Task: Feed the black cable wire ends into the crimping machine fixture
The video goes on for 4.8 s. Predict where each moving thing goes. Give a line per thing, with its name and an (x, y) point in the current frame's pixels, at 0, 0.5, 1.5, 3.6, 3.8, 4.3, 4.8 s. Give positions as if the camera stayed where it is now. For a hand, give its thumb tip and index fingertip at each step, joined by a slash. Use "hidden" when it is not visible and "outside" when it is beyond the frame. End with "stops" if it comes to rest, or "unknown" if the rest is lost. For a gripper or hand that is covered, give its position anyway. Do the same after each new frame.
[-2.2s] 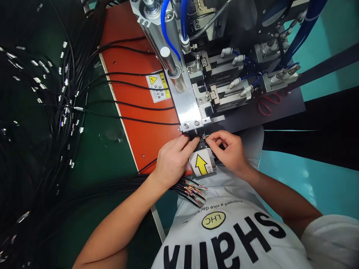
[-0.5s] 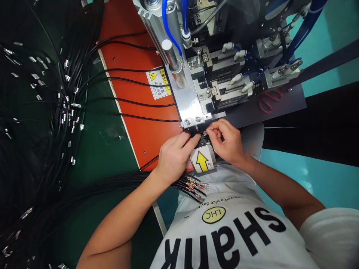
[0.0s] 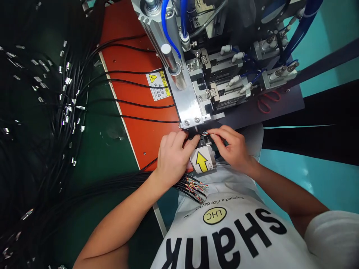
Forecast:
black cable with stripped wire ends: (142, 170) (137, 173) (126, 170) (100, 110) stops
black cable with stripped wire ends: hidden hidden hidden (44, 197) (71, 200) (74, 190) (86, 185)
left hand: (191, 145)/(199, 136) (185, 153)/(188, 139) (174, 162)/(182, 144) (40, 202)/(56, 192) (129, 195)/(140, 191) (146, 169)/(155, 166) (191, 172)/(192, 171)
right hand: (215, 134)/(209, 131) (205, 130)/(208, 135) (205, 132)/(209, 138) (192, 192)/(173, 185) (190, 202)/(175, 195) (200, 195)/(192, 184) (199, 164)/(196, 163)

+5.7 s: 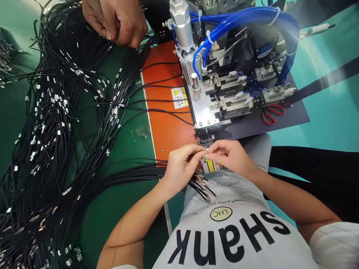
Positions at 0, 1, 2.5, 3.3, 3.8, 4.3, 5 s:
black cable with stripped wire ends: (135, 159) (133, 165) (132, 163) (132, 165) (131, 167) (135, 165) (138, 164)
right hand: (207, 157)/(210, 155) (206, 150)/(208, 152) (207, 154)/(210, 151) (202, 158)/(205, 157) (203, 155)/(205, 157) (207, 152)/(208, 153) (208, 151)/(205, 149)

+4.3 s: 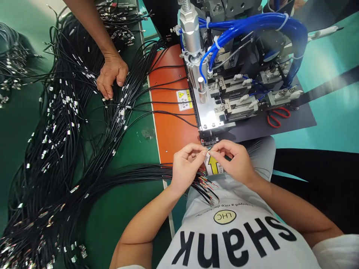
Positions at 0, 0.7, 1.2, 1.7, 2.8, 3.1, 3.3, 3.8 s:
black cable with stripped wire ends: (141, 165) (144, 165) (144, 164) (154, 156) (164, 147) stops
left hand: (208, 151)/(206, 152) (210, 151)/(208, 153) (212, 153)/(210, 154) (203, 151)/(212, 145) (206, 144)/(213, 138) stops
right hand: (212, 154)/(213, 155) (213, 153)/(210, 151) (213, 151)/(212, 152) (223, 139)/(223, 142) (220, 135)/(221, 138) stops

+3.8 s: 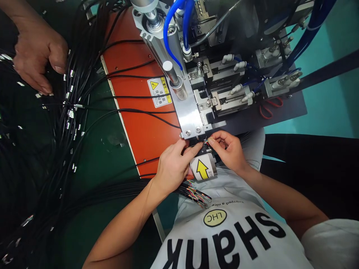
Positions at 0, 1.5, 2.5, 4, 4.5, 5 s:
black cable with stripped wire ends: (134, 166) (134, 165) (134, 165) (102, 130) (95, 147) (108, 134)
left hand: (191, 153)/(201, 144) (191, 154)/(201, 144) (189, 155)/(198, 147) (80, 153)/(85, 152) (39, 160)/(48, 157) (85, 218)/(92, 217)
right hand: (209, 141)/(209, 142) (208, 140)/(207, 142) (209, 138)/(210, 144) (195, 206)/(184, 197) (190, 210)/(181, 205) (191, 209)/(181, 201)

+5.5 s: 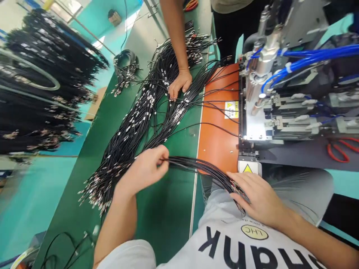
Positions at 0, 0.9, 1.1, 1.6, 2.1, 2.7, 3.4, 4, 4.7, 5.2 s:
black cable with stripped wire ends: (164, 158) (195, 150) (193, 147) (200, 147) (200, 151) stops
left hand: (170, 162)/(171, 161) (228, 158)/(228, 152) (244, 156)/(244, 156) (247, 161)/(248, 163) (254, 158)/(252, 161) (254, 160)/(251, 161) (256, 158)/(255, 158) (259, 159)/(258, 159) (258, 159)/(255, 160) (257, 159)/(253, 161)
right hand: (234, 194)/(228, 176) (255, 162)/(253, 161) (268, 162)/(266, 159) (262, 162)/(260, 163) (266, 164)/(261, 157) (260, 159)/(260, 160) (258, 161)/(259, 164) (260, 163)/(260, 166) (259, 165)/(259, 166) (261, 162)/(259, 160)

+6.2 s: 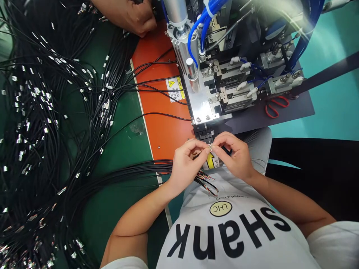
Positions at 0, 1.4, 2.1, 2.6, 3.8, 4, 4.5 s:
black cable with stripped wire ends: (135, 164) (157, 154) stops
left hand: (212, 150)/(210, 151) (200, 138)/(209, 131) (201, 139)/(209, 133) (204, 139)/(210, 133) stops
right hand: (214, 148)/(214, 151) (215, 130)/(216, 132) (216, 130)/(217, 131) (217, 130)/(217, 132) (214, 128)/(214, 130) (215, 129)/(216, 132) (215, 134)/(217, 136)

